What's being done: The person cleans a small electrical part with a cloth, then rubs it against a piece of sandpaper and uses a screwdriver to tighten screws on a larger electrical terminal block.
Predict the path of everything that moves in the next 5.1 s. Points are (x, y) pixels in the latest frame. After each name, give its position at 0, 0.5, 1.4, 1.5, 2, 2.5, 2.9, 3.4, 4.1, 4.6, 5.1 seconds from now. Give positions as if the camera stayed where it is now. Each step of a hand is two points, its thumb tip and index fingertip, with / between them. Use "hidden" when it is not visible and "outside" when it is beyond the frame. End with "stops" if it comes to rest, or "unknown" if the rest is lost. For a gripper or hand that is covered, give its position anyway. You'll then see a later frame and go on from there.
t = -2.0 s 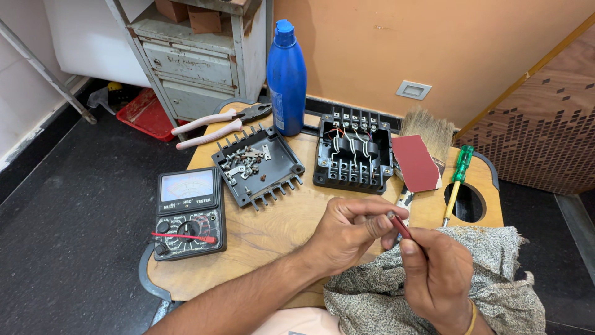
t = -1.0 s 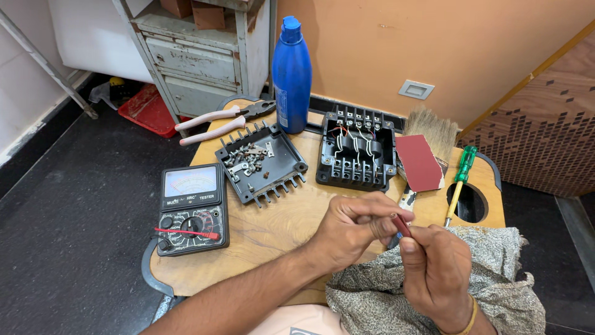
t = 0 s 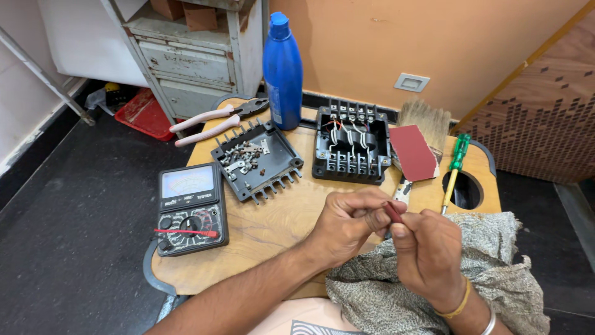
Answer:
rolled red sandpaper: (394, 215) (406, 223) (395, 218) (392, 214) (389, 205) (386, 205) (385, 207) (389, 206) (386, 201) (386, 210) (385, 210)
left hand: (387, 216)/(399, 207) (374, 207)/(390, 198) (383, 217)/(397, 211) (381, 215)/(391, 207) (379, 212)/(387, 206) (378, 209)/(385, 202) (372, 206)/(381, 201) (375, 201)/(386, 198) (374, 204)/(386, 198) (369, 201)/(382, 196) (369, 204)/(383, 201)
right hand: (393, 222)/(397, 222) (409, 230)/(410, 229) (394, 226)/(397, 225) (394, 226)/(394, 223) (389, 219)/(392, 217) (388, 218)/(393, 220) (387, 218)/(392, 219) (390, 217)/(395, 218) (387, 212)/(393, 213) (394, 222)/(393, 222) (387, 222)/(390, 224)

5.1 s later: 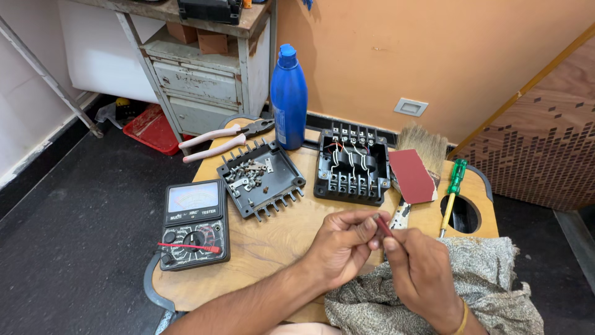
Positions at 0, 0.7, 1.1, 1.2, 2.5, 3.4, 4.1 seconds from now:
left hand: (369, 221)/(383, 218) (372, 224)/(384, 218) (375, 225)/(387, 222) (378, 231)/(388, 227) (373, 227)/(379, 220) (371, 230)/(382, 220) (368, 226)/(377, 217)

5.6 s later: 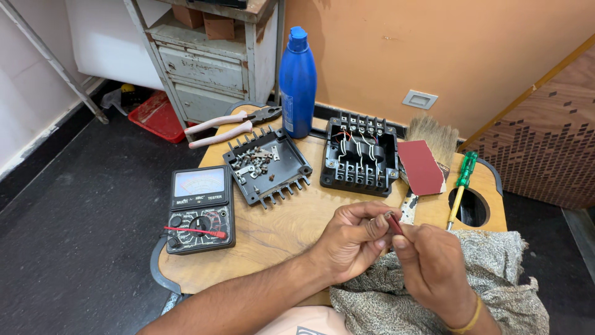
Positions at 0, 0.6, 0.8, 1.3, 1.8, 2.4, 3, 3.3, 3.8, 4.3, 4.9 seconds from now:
rolled red sandpaper: (395, 225) (396, 226) (397, 227) (415, 232) (401, 224) (396, 220) (401, 218) (400, 217) (393, 215) (432, 206) (367, 217)
small square metal terminal plate: (388, 215) (387, 214) (387, 214) (387, 209) (387, 209) (386, 205) (389, 207) (389, 206) (387, 201) (377, 196) (348, 191)
left hand: (379, 220)/(385, 212) (381, 221)/(387, 216) (378, 215)/(386, 211) (377, 213)/(388, 208) (378, 213)/(387, 204) (376, 209)/(386, 203) (378, 208)/(393, 211) (377, 209)/(390, 208) (380, 210)/(388, 199) (365, 201)/(380, 195) (338, 195)/(353, 189)
right hand: (396, 238)/(397, 233) (394, 234)/(398, 230) (394, 238)/(398, 233) (408, 242)/(410, 236) (395, 240)/(400, 237) (393, 237)/(398, 239) (397, 227)/(410, 229) (396, 232)/(404, 224) (396, 225)/(388, 232) (451, 210)/(427, 227) (372, 230)/(376, 222)

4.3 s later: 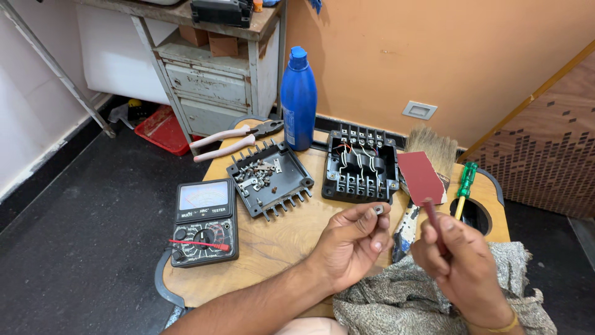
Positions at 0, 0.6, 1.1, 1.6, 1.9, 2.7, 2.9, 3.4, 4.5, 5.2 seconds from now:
rolled red sandpaper: (433, 221) (369, 232) (363, 252) stops
small square metal terminal plate: (378, 210) (349, 205) (339, 207) hidden hidden hidden hidden hidden hidden hidden
grey speckled cloth: (432, 300) (432, 300) (469, 295) (413, 312) (417, 311) (422, 308) (421, 307) (418, 307) (445, 276) (414, 297)
left hand: (367, 215)/(382, 209) (339, 210)/(354, 204) (330, 209)/(344, 206) (386, 260)/(398, 258) (385, 263)/(399, 262) (391, 252)/(399, 243) (395, 253)/(400, 246) (393, 255)/(396, 247) (278, 186)/(274, 183) (267, 182)/(263, 178)
right hand: (453, 223)/(430, 240) (375, 244)/(379, 235) (372, 315)/(374, 285) (392, 267)/(400, 251) (403, 266)/(408, 251) (418, 259)/(414, 255) (419, 258)/(411, 247) (417, 261)/(415, 246) (394, 318)/(380, 281) (282, 214)/(281, 210)

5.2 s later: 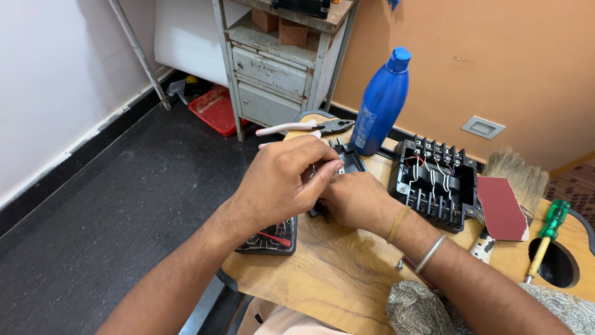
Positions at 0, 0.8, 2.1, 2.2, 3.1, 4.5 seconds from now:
small square metal terminal plate: hidden (429, 219) (413, 209) (413, 210) (419, 243) (399, 209)
grey speckled cloth: (446, 316) (446, 316) (446, 316) (446, 316) (523, 297) (583, 329)
small metal terminal screw: hidden (436, 219) (419, 209) (419, 209) (422, 244) (402, 209)
left hand: (338, 166)/(334, 161) (416, 212)/(421, 217) (406, 208)/(415, 206) (406, 210)/(415, 208) (414, 240)/(412, 242) (395, 206)/(394, 210)
right hand: (327, 201)/(327, 197) (454, 226)/(441, 213) (420, 212)/(428, 200) (421, 213)/(426, 198) (438, 305)/(440, 294) (442, 321)/(469, 325)

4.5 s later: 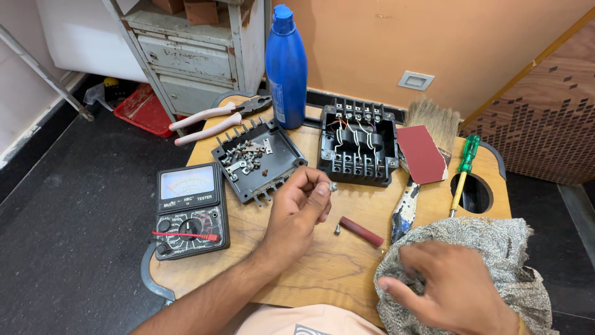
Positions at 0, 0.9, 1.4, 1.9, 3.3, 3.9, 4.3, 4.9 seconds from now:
rolled red sandpaper: (362, 232) (389, 185) (387, 194) (398, 194) (387, 204) (384, 209) (407, 170) (396, 211)
small square metal terminal plate: (332, 187) (351, 189) (375, 198) (387, 200) hidden hidden (388, 208) (382, 199)
small metal terminal screw: (335, 187) (354, 189) (379, 198) (390, 199) hidden hidden (391, 208) (385, 199)
left hand: (326, 186)/(328, 190) (345, 187)/(351, 191) (368, 200)/(370, 200) (379, 204)/(381, 200) (374, 200)/(372, 201) (372, 197)/(373, 200) (380, 205)/(380, 209) (373, 200)/(373, 204)
right hand: (401, 280)/(424, 277) (393, 198)/(379, 183) (391, 216)/(397, 194) (404, 210)/(411, 199) (375, 222)/(381, 205) (382, 224)/(398, 211) (408, 189)/(417, 180) (405, 225)/(410, 212)

